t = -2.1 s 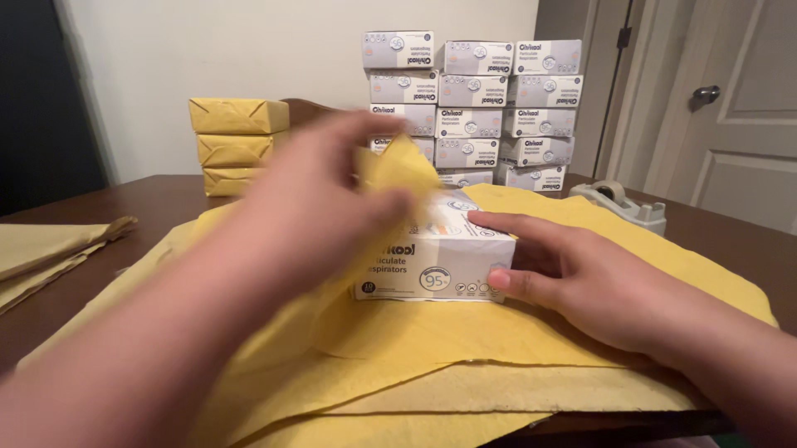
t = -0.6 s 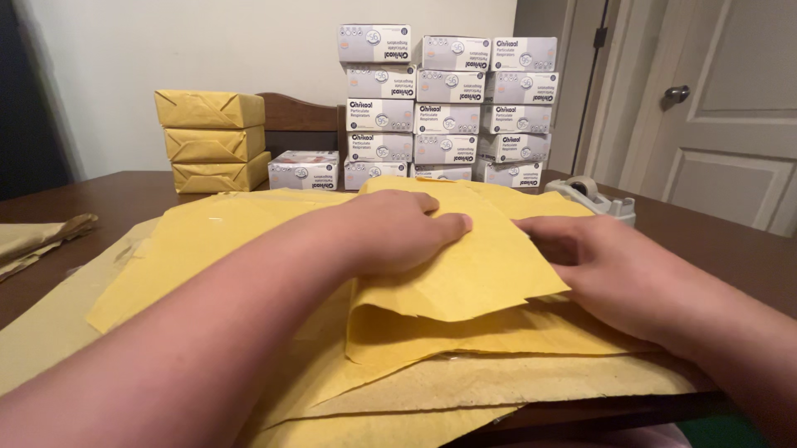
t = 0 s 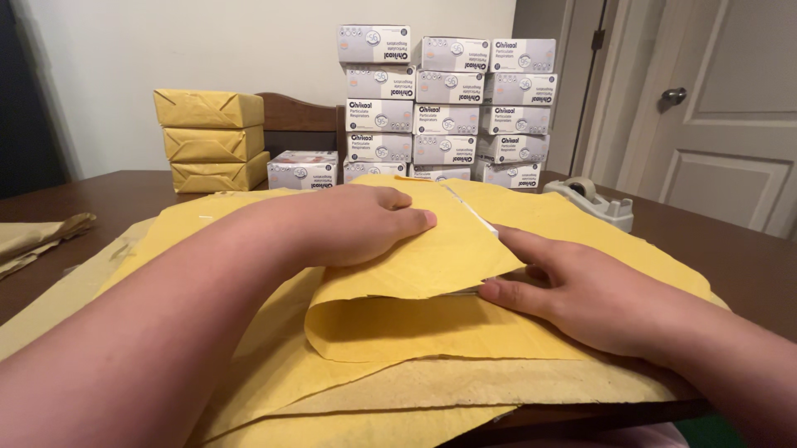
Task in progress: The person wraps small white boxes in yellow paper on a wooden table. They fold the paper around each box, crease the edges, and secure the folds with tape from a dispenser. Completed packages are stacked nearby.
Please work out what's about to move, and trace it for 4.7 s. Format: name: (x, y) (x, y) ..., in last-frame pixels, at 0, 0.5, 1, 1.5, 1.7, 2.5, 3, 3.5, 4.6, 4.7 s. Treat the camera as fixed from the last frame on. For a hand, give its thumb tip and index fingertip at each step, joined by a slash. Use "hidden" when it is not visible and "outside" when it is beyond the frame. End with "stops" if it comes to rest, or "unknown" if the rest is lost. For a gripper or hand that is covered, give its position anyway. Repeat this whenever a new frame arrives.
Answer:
yellow wrapping paper sheet: (442, 261) (443, 263) (488, 275) (502, 273) (504, 271) (515, 248) (450, 272) (431, 277) (434, 274) (452, 273)
left hand: (434, 220)/(403, 203) (431, 225)/(430, 210) (431, 228)/(431, 221) (436, 233)/(432, 219) (438, 231)/(431, 217) (432, 231)/(432, 219) (426, 231)/(417, 230) (363, 181)/(363, 157) (341, 246)/(371, 207) (369, 251)/(377, 213)
right hand: (474, 285)/(480, 239) (474, 291)/(472, 249) (599, 249)/(613, 235) (625, 260)/(644, 247) (623, 252)/(640, 230) (625, 173)/(628, 182) (503, 135)/(431, 209) (425, 190)/(392, 202) (405, 233)/(385, 217) (424, 228)/(416, 204)

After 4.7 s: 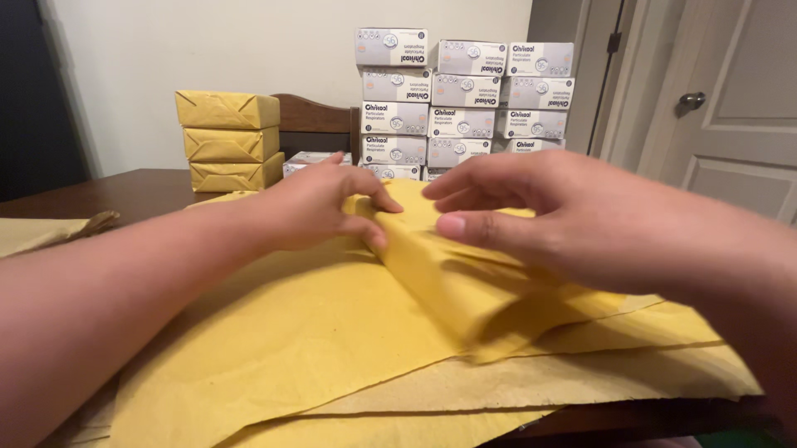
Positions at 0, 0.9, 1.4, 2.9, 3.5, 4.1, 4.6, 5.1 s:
yellow wrapping paper sheet: (473, 274) (452, 241) (450, 242) (461, 236) (475, 235) stops
left hand: (390, 250)/(398, 212) (420, 256)/(409, 223) (415, 249)/(414, 226) (428, 239)/(417, 227) (427, 235)/(417, 225) stops
right hand: (449, 227)/(439, 203) (498, 240)/(491, 217) (497, 240)/(494, 221) (525, 206)/(509, 198) (634, 199)/(643, 209) (648, 190)/(650, 200) (665, 205)/(656, 217) (656, 214)/(652, 225)

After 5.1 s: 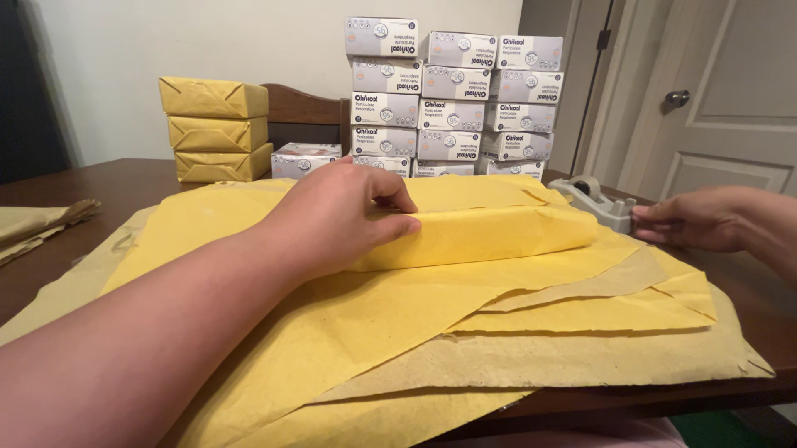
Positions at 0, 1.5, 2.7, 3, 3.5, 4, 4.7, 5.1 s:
white respirator box: hidden hidden hidden hidden hidden (420, 263) (457, 261) (459, 258)
yellow wrapping paper sheet: (461, 224) (431, 228) (432, 228) (443, 227) (414, 225) (422, 231) (436, 231) (439, 227)
piece of clear tape: (631, 212) (437, 210) (451, 220) (459, 224) hidden hidden hidden hidden
left hand: (411, 227)/(401, 217) (422, 227)/(434, 190) (419, 232)/(446, 211) (420, 232)/(447, 210) (381, 161)/(369, 151) (352, 167)/(353, 184) (331, 241)/(387, 187) (357, 250)/(397, 199)
right hand: (638, 209)/(634, 219) (477, 197)/(508, 188) (451, 216)/(499, 218) (461, 233)/(505, 234) (475, 234)/(476, 244) (521, 227)/(490, 195) (493, 275)/(461, 193) (506, 247)/(511, 226)

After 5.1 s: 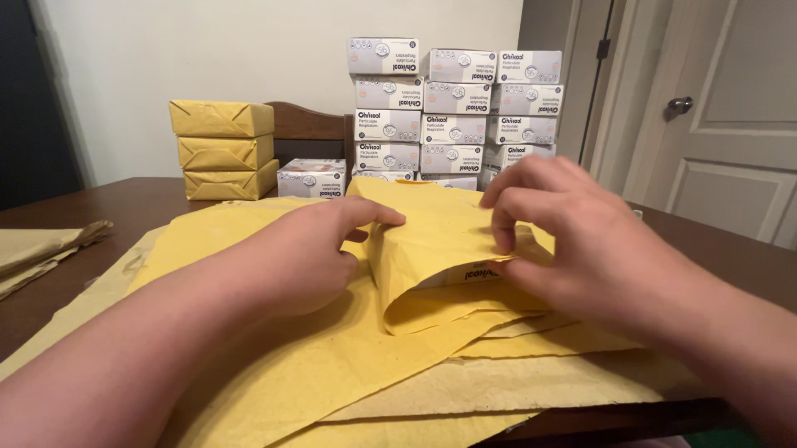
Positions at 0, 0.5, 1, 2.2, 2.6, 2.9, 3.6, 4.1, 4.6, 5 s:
white respirator box: (463, 273) (470, 264) (472, 268) (478, 271) (474, 272) (477, 272) (485, 272) (487, 272) (489, 269) (482, 270)
yellow wrapping paper sheet: (442, 243) (445, 243) (451, 242) stops
left hand: (362, 267)/(401, 216) (377, 283)/(400, 219) (402, 265)/(416, 208) (430, 287)/(436, 202) (426, 287)/(431, 202) (424, 289)/(433, 205) (419, 295)/(444, 215) (424, 294)/(435, 215) (425, 274)/(431, 215) (421, 276)/(429, 216)
right hand: (509, 261)/(513, 241) (534, 240)/(530, 224) (533, 256)/(537, 233) (476, 311)/(497, 324) (498, 300)/(496, 274) (454, 358)/(426, 319) (481, 332)/(461, 315) (507, 251)/(468, 213) (419, 331)/(430, 334) (400, 338)/(405, 320)

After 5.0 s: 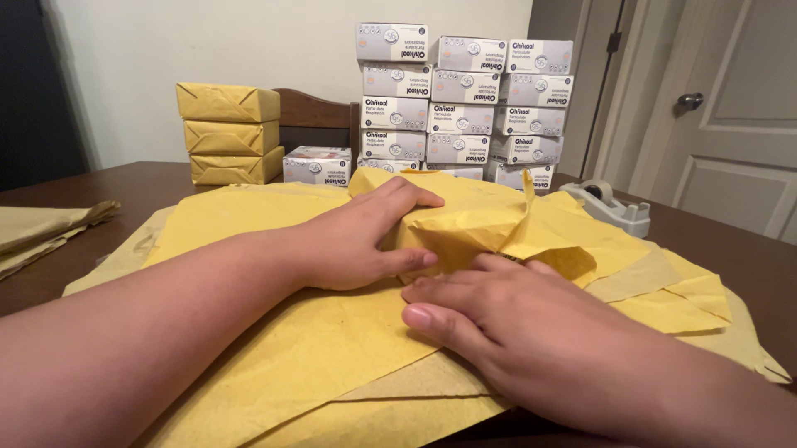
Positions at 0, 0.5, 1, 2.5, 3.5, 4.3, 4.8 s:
yellow wrapping paper sheet: (463, 227) (465, 228) (456, 227) (451, 226) (457, 226) (452, 225) (446, 226)
left hand: (427, 264)/(437, 205) (415, 260)/(426, 204) (417, 258)/(430, 200) (416, 276)/(428, 204) (450, 301)/(444, 164) (433, 240)/(467, 206) (382, 182)/(362, 183)
right hand: (406, 323)/(411, 306) (602, 229)/(596, 233) (495, 243)/(492, 172) (482, 271)/(492, 194) (484, 298)/(521, 195) (562, 225)/(526, 221) (509, 148)/(480, 181)

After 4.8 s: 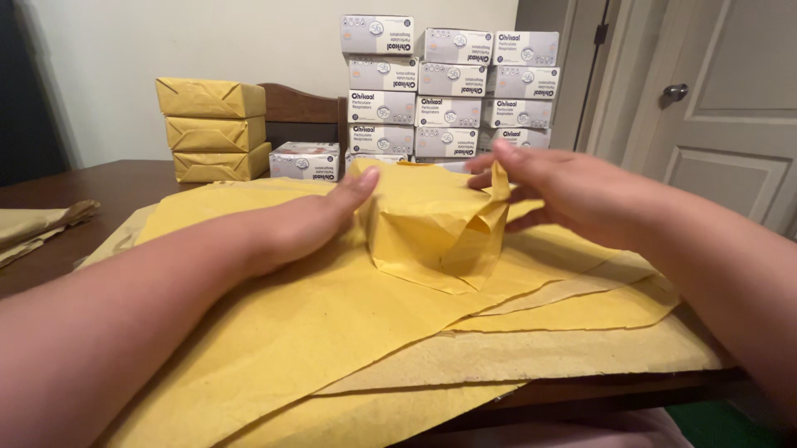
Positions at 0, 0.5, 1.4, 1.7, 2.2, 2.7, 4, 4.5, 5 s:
yellow wrapping paper sheet: (436, 220) (453, 197) (463, 229) (451, 221) (443, 227) (447, 221) stops
left hand: (370, 177)/(352, 179) (294, 65)/(348, 90) (380, 151)/(399, 138) (359, 240)/(415, 173) (384, 284)/(420, 194) (404, 264)/(398, 168) (472, 335)/(435, 297) (472, 313)/(461, 303) (498, 348)/(480, 312)
right hand: (498, 140)/(469, 175) (510, 98)/(452, 161) (493, 170)/(470, 190) (495, 168)/(476, 195) (528, 234)/(490, 194) (496, 259)/(488, 190) (482, 261)/(494, 199) (487, 260)/(496, 199) (479, 263)/(499, 196)

